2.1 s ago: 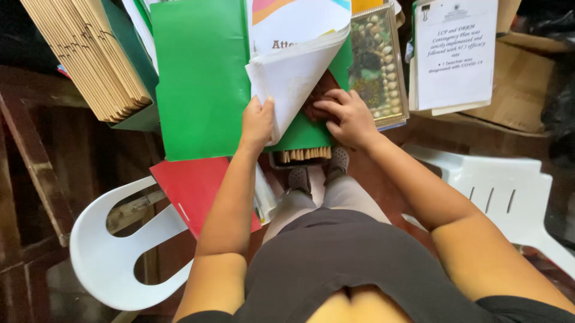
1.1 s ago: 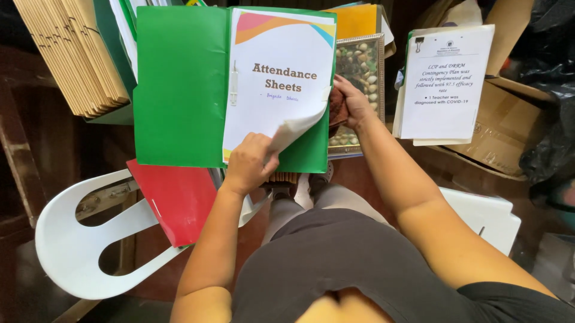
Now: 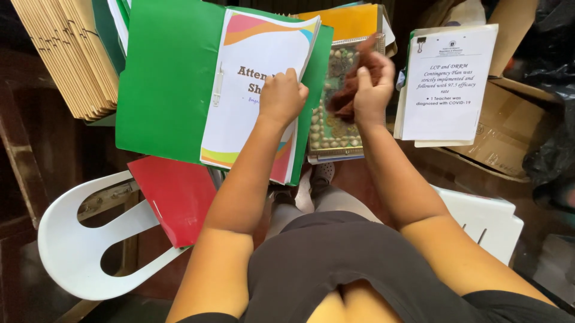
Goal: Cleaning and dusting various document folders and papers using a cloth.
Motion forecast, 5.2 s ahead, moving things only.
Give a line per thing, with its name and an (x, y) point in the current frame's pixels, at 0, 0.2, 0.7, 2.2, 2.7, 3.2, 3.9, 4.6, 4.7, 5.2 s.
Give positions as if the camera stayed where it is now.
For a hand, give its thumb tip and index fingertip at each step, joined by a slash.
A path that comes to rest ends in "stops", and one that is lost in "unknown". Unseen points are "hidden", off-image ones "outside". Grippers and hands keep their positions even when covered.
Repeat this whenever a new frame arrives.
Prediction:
green folder with fastened attendance sheets: (220, 85) (221, 83) (219, 86) (216, 89) (213, 89) (222, 89) (223, 86) (224, 90) (224, 93) (218, 98)
brown cloth: (350, 85) (318, 48) (337, 45) (301, 58) (291, 41) (267, 123) (280, 98) (266, 91) (285, 66) (251, 152)
left hand: (296, 87)/(290, 85) (298, 88)/(291, 84) (294, 87)/(289, 85) (288, 87)/(281, 93) (281, 85)/(278, 93) (272, 81)/(274, 81) (264, 77)/(264, 75) (255, 82)/(262, 74) (262, 82)/(262, 80) (250, 78)/(252, 74)
right hand: (362, 70)/(370, 52) (319, 79)/(320, 60) (337, 51)/(333, 34) (305, 54)/(289, 45) (302, 50)/(292, 38) (282, 158)/(265, 147) (275, 118)/(276, 94) (268, 134)/(262, 105) (279, 101)/(279, 74) (262, 189)/(247, 173)

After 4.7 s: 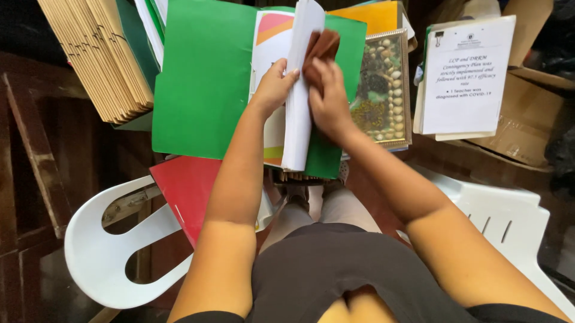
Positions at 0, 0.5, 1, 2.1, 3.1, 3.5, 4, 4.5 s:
green folder with fastened attendance sheets: (256, 86) (249, 93) (244, 95) (265, 97) (266, 82) (266, 74) (264, 77) (265, 82)
brown cloth: (321, 54) (291, 143) (349, 108) (371, 123) (312, 79) (311, 69) (321, 88) (325, 102)
left hand: (295, 73)/(294, 71) (282, 70)/(282, 66) (286, 70)/(280, 57) (339, 101)/(334, 90) (262, 87)/(261, 69) (267, 72)/(264, 56) (249, 94)/(237, 72) (247, 105)/(214, 87)
right hand: (314, 90)/(315, 62) (303, 180)/(289, 164) (340, 134)/(346, 109) (380, 119)/(376, 97) (289, 84)/(280, 58) (283, 81)/(277, 58) (323, 84)/(327, 61) (306, 127)/(320, 94)

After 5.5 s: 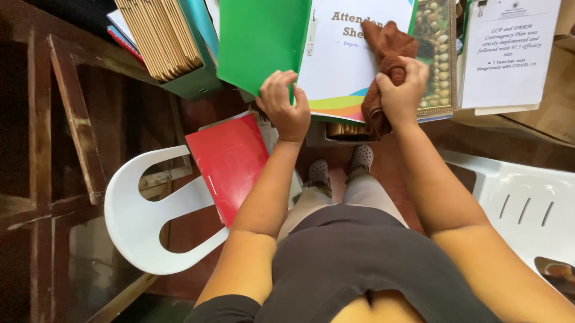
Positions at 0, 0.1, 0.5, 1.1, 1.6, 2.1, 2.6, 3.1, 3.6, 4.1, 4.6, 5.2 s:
green folder with fastened attendance sheets: (314, 49) (335, 48) (353, 46) (351, 53) (343, 54) (345, 56) (351, 56) (355, 74) (353, 118) (344, 151) (263, 165) (227, 165)
brown cloth: (386, 72) (394, 76) (413, 71) (436, 71) (394, 59) (367, 59) (372, 60) (378, 79) (377, 122) (368, 157) (276, 180) (235, 174)
left hand: (295, 87)/(295, 75) (309, 90)/(313, 82) (362, 128)/(363, 129) (355, 123)/(356, 122) (338, 82)/(333, 57) (329, 65)/(316, 32) (339, 55)/(311, 24) (332, 75)/(310, 41) (325, 130)/(311, 105) (317, 168)/(299, 146) (249, 197)/(233, 180) (209, 198)/(206, 178)
right hand: (382, 75)/(395, 61) (394, 71)/(408, 59) (407, 70)/(414, 56) (452, 58)/(465, 44) (400, 56)/(410, 32) (359, 66)/(401, 30) (356, 73)/(389, 34) (366, 91)/(395, 53) (372, 137)/(395, 102) (362, 171)/(380, 141) (280, 191)/(283, 171) (239, 185)/(237, 165)

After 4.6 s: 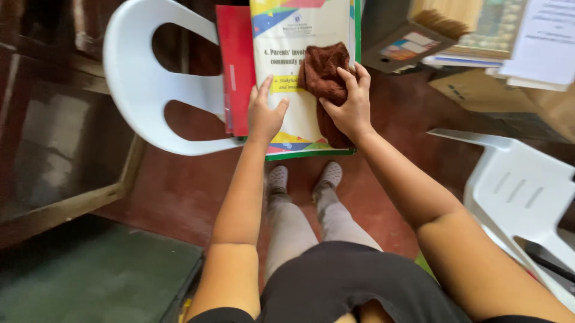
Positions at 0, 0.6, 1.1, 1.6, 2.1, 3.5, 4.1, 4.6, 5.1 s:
green folder with fastened attendance sheets: (305, 74) (250, 81) (256, 77) stops
brown cloth: (325, 83) (262, 87) (262, 89) (277, 90) (364, 81) outside outside outside outside
white papers with black binder clip: (544, 38) (544, 38) (544, 38) (544, 38) (544, 38) (544, 38) (554, 25) (536, 39) (530, 57)
left hand: (284, 100)/(270, 77) (222, 112)/(225, 88) (238, 117)/(226, 94) (254, 118)/(238, 91) (334, 109)/(321, 70) outside outside/(570, 0) outside/(562, 20) outside
right hand: (324, 99)/(339, 71) (262, 102)/(267, 76) (267, 105)/(266, 78) (285, 111)/(280, 76) (365, 110)/(382, 65) outside outside outside outside

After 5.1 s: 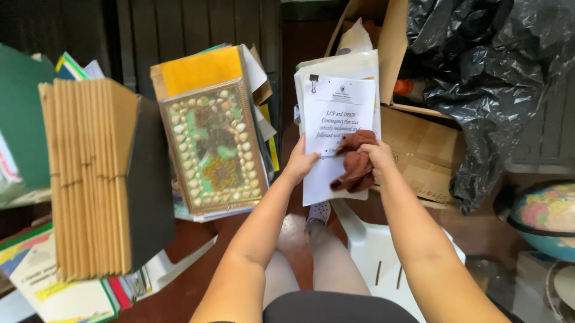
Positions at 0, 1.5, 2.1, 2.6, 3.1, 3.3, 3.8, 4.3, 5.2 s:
brown cloth: (356, 161) (138, 183) (68, 185) (68, 99) (100, 115) (94, 88) (81, 93) (35, 142) (103, 179)
white papers with black binder clip: (337, 139) (174, 143) (165, 157) (178, 153) (186, 147) stops
left hand: (321, 155)/(310, 133) (70, 190)/(61, 173) (75, 199)/(31, 176) (96, 190)/(51, 167) (101, 186)/(57, 165) (101, 186)/(57, 165) (103, 186)/(58, 165) (91, 192)/(57, 165) (73, 202)/(78, 191)
right hand: (358, 150)/(363, 138) (134, 180)/(149, 146) (75, 189)/(40, 179) (97, 122)/(60, 101) (125, 128)/(106, 109) (111, 102)/(91, 79) (109, 110)/(94, 97) (57, 157)/(37, 143) (125, 199)/(109, 179)

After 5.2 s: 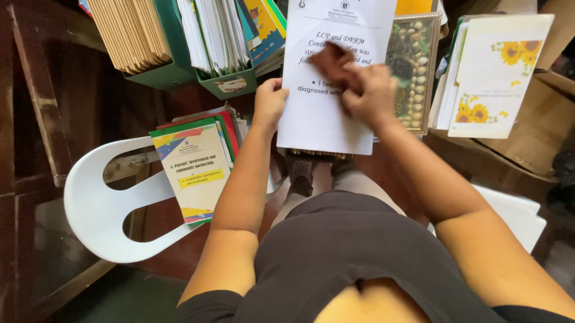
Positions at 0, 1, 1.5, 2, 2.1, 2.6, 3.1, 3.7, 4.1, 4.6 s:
brown cloth: (336, 68) (290, 114) (367, 64) (366, 57) (380, 50) (362, 81) (424, 71) (391, 70) (298, 88) (336, 12)
white papers with black binder clip: (334, 72) (324, 70) (326, 72) (317, 73) (319, 72) (341, 88) (372, 68) (312, 65) (312, 69) (309, 75)
left hand: (287, 91)/(288, 82) (279, 95)/(281, 98) (284, 109)/(282, 105) (280, 108)/(275, 101) (281, 108)/(276, 101) (341, 95)/(346, 66) (328, 61)/(313, 48) (273, 100)/(268, 82) (274, 97)/(264, 77) (275, 89)/(262, 82)
right hand: (347, 94)/(346, 69) (293, 142)/(289, 113) (371, 81)/(374, 60) (373, 73)/(375, 53) (386, 62)/(393, 43) (343, 56)/(360, 28) (430, 28)/(433, 24) (393, 53)/(402, 33) (300, 116)/(291, 92) (342, 39)/(331, 29)

